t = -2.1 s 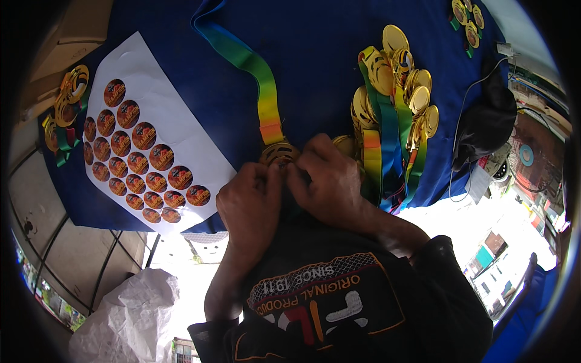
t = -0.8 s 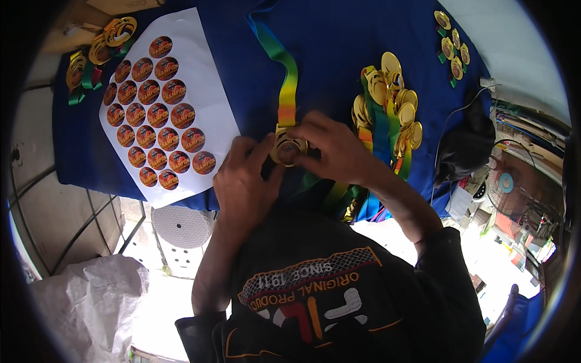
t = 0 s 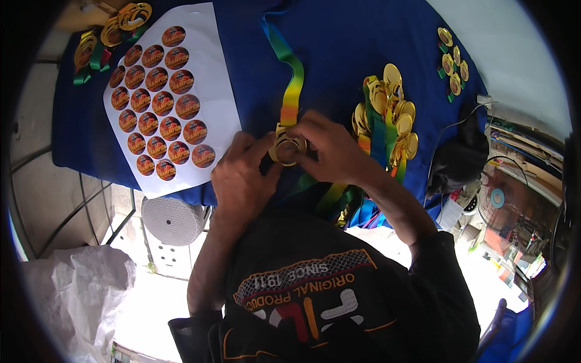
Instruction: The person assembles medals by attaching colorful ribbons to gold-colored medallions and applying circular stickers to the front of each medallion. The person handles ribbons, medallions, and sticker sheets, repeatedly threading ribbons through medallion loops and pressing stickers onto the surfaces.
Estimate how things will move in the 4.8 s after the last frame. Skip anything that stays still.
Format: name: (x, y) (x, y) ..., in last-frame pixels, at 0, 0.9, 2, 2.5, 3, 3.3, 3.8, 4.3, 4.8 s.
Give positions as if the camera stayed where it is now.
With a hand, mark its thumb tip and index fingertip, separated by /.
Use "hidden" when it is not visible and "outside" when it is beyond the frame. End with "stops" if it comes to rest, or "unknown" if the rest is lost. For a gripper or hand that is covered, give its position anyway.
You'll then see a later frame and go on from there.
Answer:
gold medal with rainbow ribbon: (288, 149) (286, 149) (290, 151) (291, 148) (292, 141) (293, 148) (119, 217) (81, 281) outside
left hand: (277, 165)/(271, 135) (277, 165)/(273, 136) (275, 163)/(275, 142) (274, 163)/(274, 141) (295, 157)/(279, 141) (296, 152)/(285, 139) (122, 189)/(125, 160) (113, 185)/(115, 173) (197, 175)/(193, 112)
right hand: (296, 150)/(291, 134) (287, 150)/(293, 134) (291, 151)/(294, 136) (293, 146)/(295, 135) (299, 132)/(283, 113) (306, 135)/(305, 128) (484, 84)/(448, 37) unknown

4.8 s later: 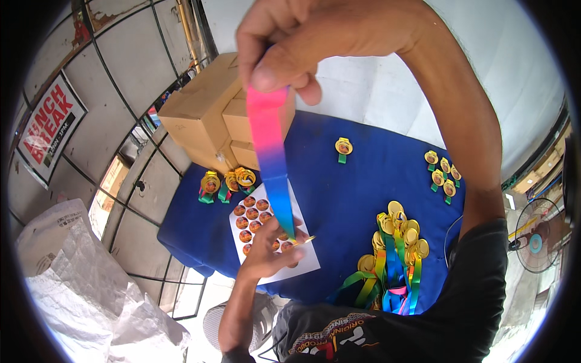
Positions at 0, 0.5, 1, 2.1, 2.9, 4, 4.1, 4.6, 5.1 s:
gold medal with rainbow ribbon: (300, 241) (220, 223) (304, 176) (311, 196) (312, 195) (316, 188) (315, 189) (313, 196) (306, 212)
left hand: (294, 247)/(293, 228) (234, 83)/(249, 78) (188, 22)/(237, 3) (205, 6)/outside (179, 21)/(274, 21) (271, 178)/(262, 179) (270, 179)/(262, 180) (254, 150)/(258, 137) (207, 179)/(279, 132)
right hand: (275, 82)/(272, 84) (350, 119)/(344, 115) (268, 159)/(273, 154) (294, 173)/(300, 171) (289, 174)/(294, 171) (299, 185)/(310, 161) (301, 190)/(309, 163) (302, 186)/(314, 158) (310, 190)/(324, 161)

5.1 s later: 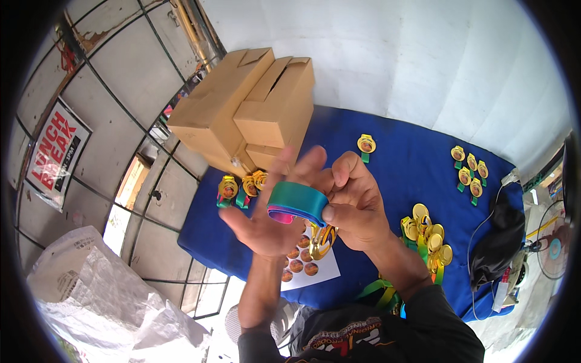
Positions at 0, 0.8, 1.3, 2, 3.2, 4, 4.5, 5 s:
gold medal with rainbow ribbon: (320, 240) (298, 263) (326, 297) (446, 283) (480, 197) (485, 195) stops
gold medal with rainbow ribbon: (446, 255) (446, 255) (446, 255) (446, 255) (446, 255) (446, 255) (455, 255) (479, 245)
left hand: (213, 206)/(290, 146) (250, 220)/(294, 215) (292, 279)/(334, 219) (404, 292)/(420, 286) (475, 218)/(477, 216) (442, 224)/(443, 214) (454, 265)/(455, 249) (374, 169)/(367, 169)
right hand: (325, 215)/(341, 181) (295, 248)/(312, 218) (304, 257)/(308, 232) (434, 258)/(427, 252) (477, 197)/(476, 189) (476, 209)/(475, 202) (458, 252)/(455, 245) (493, 252)/(494, 244)

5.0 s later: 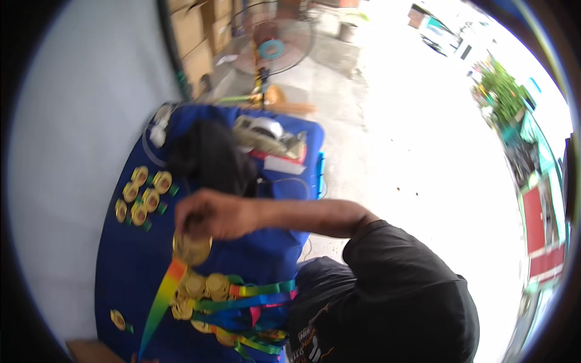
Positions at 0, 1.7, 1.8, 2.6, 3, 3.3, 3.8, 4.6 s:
gold medal with rainbow ribbon: (192, 245) (232, 356) (232, 356) (232, 356) (232, 356) (231, 361) outside outside
left hand: (133, 359)/(136, 353) outside outside outside outside outside outside outside

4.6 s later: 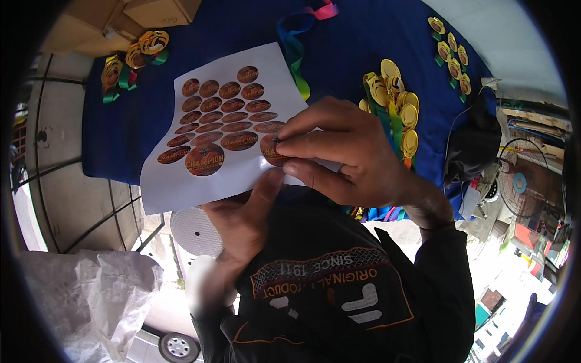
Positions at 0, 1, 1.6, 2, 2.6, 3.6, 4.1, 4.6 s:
white sheet of round stickers: (231, 127) (225, 127) (240, 140) (270, 114) (226, 62) (203, 85) (201, 80) (227, 115)
left hand: (277, 177)/(235, 134) (289, 182)/(259, 137) (273, 196)/(251, 125) (255, 223)/(258, 158) (126, 101)/(136, 81) (84, 63)/(117, 5) (71, 50)/(111, 3) (129, 50)/(139, 48)
right hand: (294, 168)/(282, 151) (297, 166)/(285, 139) (303, 153)/(292, 131) (325, 138)/(320, 89) (358, 86)/(363, 35) unknown

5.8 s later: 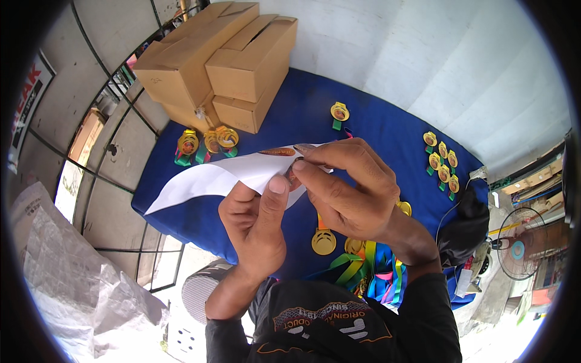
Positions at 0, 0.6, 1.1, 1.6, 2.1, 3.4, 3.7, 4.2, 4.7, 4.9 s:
white sheet of round stickers: (243, 174) (245, 185) (248, 190) (246, 192) (244, 195) (255, 189) (254, 186) (255, 183) (251, 180) (249, 176)
left hand: (276, 185)/(283, 161) (289, 199)/(298, 173) (297, 203)/(305, 176) (295, 202)/(307, 177) (297, 202)/(307, 179) (305, 201)/(317, 183) (302, 201)/(319, 187) (302, 203)/(321, 192) (298, 201)/(317, 198) (300, 199)/(319, 194)
right hand: (311, 174)/(296, 164) (316, 184)/(311, 170) (320, 181)/(315, 173) (321, 185)/(316, 177) (320, 188)/(313, 184) (329, 200)/(325, 189) (328, 202)/(326, 191) (330, 199)/(325, 194) (323, 203)/(317, 197) (321, 201)/(317, 196)

